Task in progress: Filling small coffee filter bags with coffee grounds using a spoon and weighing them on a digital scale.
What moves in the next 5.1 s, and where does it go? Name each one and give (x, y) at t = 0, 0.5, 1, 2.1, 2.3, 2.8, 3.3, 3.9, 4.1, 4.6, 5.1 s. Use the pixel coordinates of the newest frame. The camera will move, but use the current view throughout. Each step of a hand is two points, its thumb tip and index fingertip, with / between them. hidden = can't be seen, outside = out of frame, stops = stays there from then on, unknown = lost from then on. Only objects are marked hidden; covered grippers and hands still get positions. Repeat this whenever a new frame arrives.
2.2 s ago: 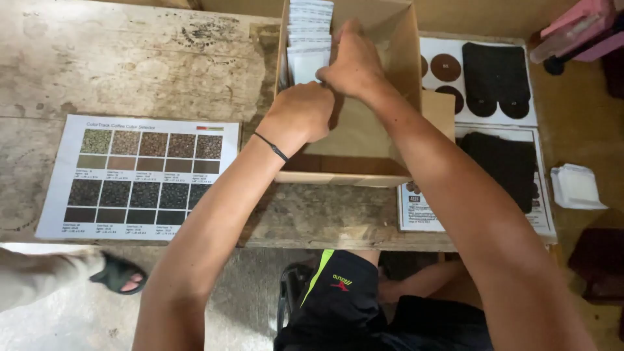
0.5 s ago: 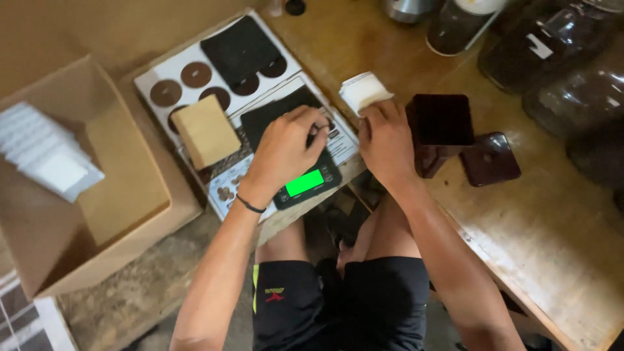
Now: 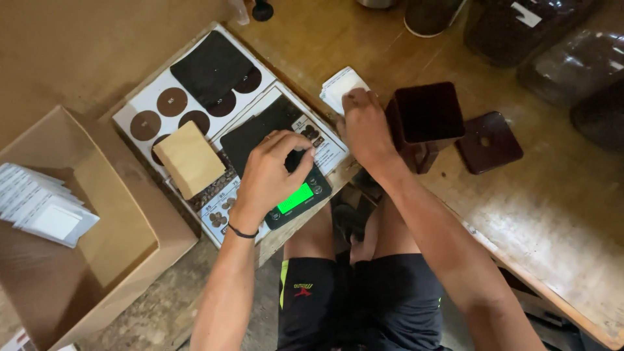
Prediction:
white paper filter bag: (342, 90) (336, 91) (335, 94) (312, 99) (296, 143) (302, 134) (299, 135) (293, 142) (293, 140) (294, 139) (291, 134)
left hand: (312, 150)/(314, 151) (301, 145)/(300, 149) (298, 145)/(298, 148) (285, 136)/(295, 136) (282, 131)/(293, 142) (294, 139)/(294, 145) (294, 138)/(300, 139) (303, 146)/(302, 145) (304, 148)/(303, 146) (301, 147)/(302, 144) (297, 142)/(299, 142)
right hand: (340, 116)/(344, 103) (332, 107)/(349, 92) (341, 101)/(351, 99) (326, 113)/(326, 112) (310, 161)/(308, 161) (299, 152)/(298, 144) (300, 149)/(301, 140) (313, 150)/(305, 138) (313, 148)/(305, 138) (313, 149)/(303, 138) (304, 152)/(300, 140)

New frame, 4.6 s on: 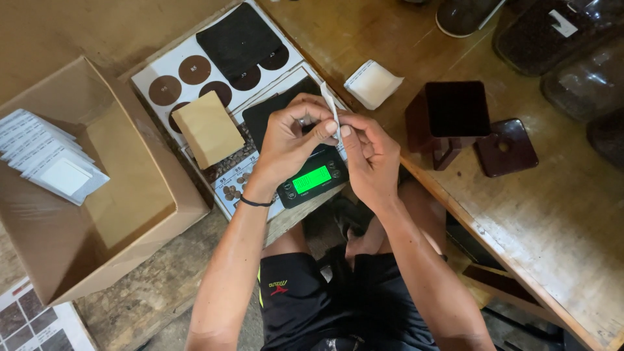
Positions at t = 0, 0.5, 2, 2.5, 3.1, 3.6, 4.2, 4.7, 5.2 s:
white paper filter bag: (331, 114) (329, 108) (353, 118) (345, 136) (353, 136) (348, 125) (398, 127) (429, 133) (427, 145)
left hand: (336, 123)/(336, 122) (333, 119)/(333, 119) (342, 140)/(337, 122) (348, 146)/(351, 116) (348, 144)/(356, 114) (363, 134)/(352, 106) (407, 141)/(413, 110) (433, 154)/(443, 114) (425, 160)/(434, 131)
right hand: (347, 127)/(339, 115) (339, 129)/(336, 117) (360, 131)/(354, 115) (354, 141)/(355, 146) (365, 148)/(357, 141) (477, 115)/(503, 105) (473, 92)/(470, 91) (486, 100)/(476, 100) (501, 80)/(494, 90)

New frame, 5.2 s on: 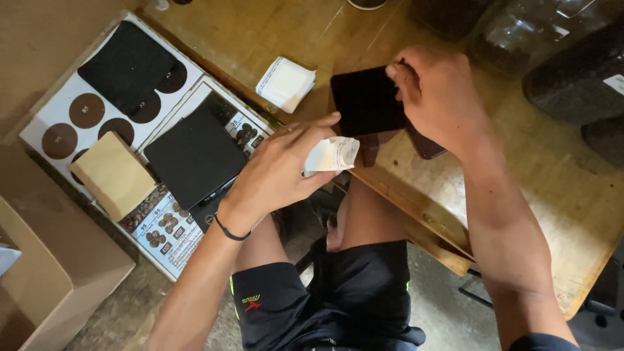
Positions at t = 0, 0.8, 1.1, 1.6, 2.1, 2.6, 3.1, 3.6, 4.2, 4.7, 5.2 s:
white paper filter bag: (331, 156) (331, 161) (331, 163) (320, 153) (297, 133) (306, 125) (327, 107) (335, 106) (331, 110) (314, 109) (318, 109)
long black spoon: hidden hidden hidden (388, 70) (382, 76) (388, 74) (413, 56) (405, 65) (397, 74) (383, 71) (390, 73)
left hand: (333, 172)/(333, 140) (330, 176)/(332, 144) (330, 178)/(335, 144) (332, 171)/(328, 132) (308, 149)/(298, 116) (327, 142)/(301, 111) (344, 123)/(325, 88) (355, 120)/(333, 84) (346, 122)/(333, 88) (330, 116)/(309, 95) (332, 122)/(317, 93)
right hand: (393, 68)/(390, 79) (379, 86)/(390, 90) (379, 70)/(389, 82) (387, 58)/(393, 64) (388, 61)/(388, 75) (407, 43)/(408, 58) (456, 12)/(443, 34) (438, 29)/(427, 45) (453, 44)/(437, 50) (386, 59)/(386, 68) (418, 34)/(410, 48)

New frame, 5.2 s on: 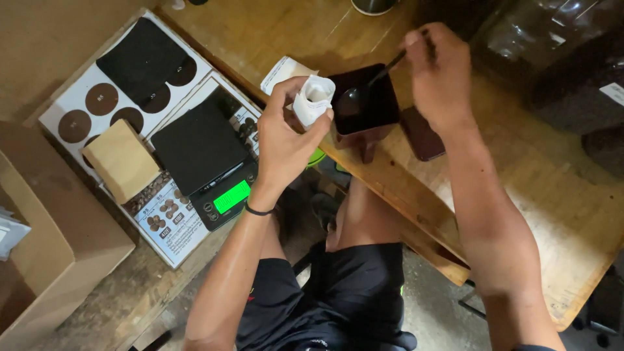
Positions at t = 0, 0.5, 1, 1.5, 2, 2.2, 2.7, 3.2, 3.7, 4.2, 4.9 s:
white paper filter bag: (313, 100) (328, 95) (321, 96) (314, 106) (318, 103) (322, 100) (328, 100) (316, 101) (292, 107) (224, 132) (169, 150)
long black spoon: (385, 71) (418, 45) (398, 52) (378, 70) (400, 61) (415, 51) (370, 75) (394, 65) (386, 63) stops
left hand: (326, 114)/(312, 85) (341, 112)/(325, 77) (337, 110)/(321, 80) (326, 120)/(313, 98) (330, 119)/(318, 86) (334, 117)/(320, 85) (342, 114)/(328, 81) (332, 114)/(315, 83) (307, 117)/(292, 95) (250, 143)/(221, 112) (178, 173)/(155, 139)
right hand: (412, 34)/(405, 48) outside/(468, 17) (455, 34)/(437, 33) (381, 56)/(381, 65) (437, 22)/(426, 35) (472, 5)/(453, 24) (404, 56)/(377, 70) (408, 39)/(410, 48) (373, 75)/(381, 74) (287, 112)/(290, 91) (186, 136)/(196, 135)

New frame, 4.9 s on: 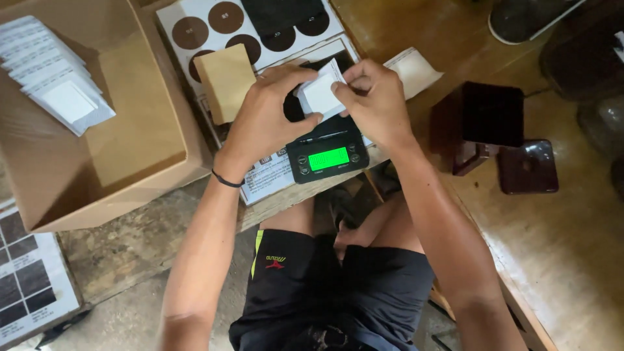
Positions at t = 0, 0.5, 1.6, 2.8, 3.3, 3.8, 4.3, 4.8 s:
white paper filter bag: (323, 92) (314, 96) (317, 95) (422, 90) (475, 94) (478, 100) (488, 102) (487, 100)
long black spoon: (531, 94) (531, 94) (531, 94) (531, 94) (514, 100) (544, 90) (548, 96) (559, 87)
left hand: (319, 117)/(318, 76) (289, 84)/(289, 67) (311, 108)/(299, 90) (428, 105)/(429, 65) (481, 109)/(483, 75) (472, 120)/(487, 79) (480, 120)/(495, 81) (484, 116)/(497, 78)
right hand: (335, 85)/(344, 88) (358, 72)/(361, 92) (359, 85)/(352, 93) (439, 83)/(467, 77) (535, 93)/(536, 87) (576, 88)/(560, 86) (590, 93)/(571, 88) outside/(615, 77)

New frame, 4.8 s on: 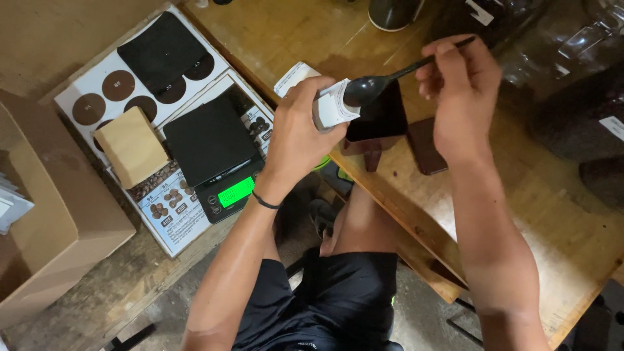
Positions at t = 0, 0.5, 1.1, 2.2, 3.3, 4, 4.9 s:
white paper filter bag: (335, 104) (328, 107) (336, 111) (324, 113) (328, 110) stops
long black spoon: (406, 71) (409, 73) (371, 97) (402, 77) (414, 70) (382, 92) (409, 72)
left hand: (342, 120)/(334, 83) (335, 122)/(327, 88) (338, 128)/(328, 91) (332, 126)/(320, 97) (341, 124)/(322, 93) stops
right hand: (443, 49)/(430, 55) (408, 72)/(402, 75) (379, 90)/(371, 95) (426, 63)/(417, 65) (458, 47)/(447, 52) (402, 77)/(387, 81) (449, 50)/(442, 55)

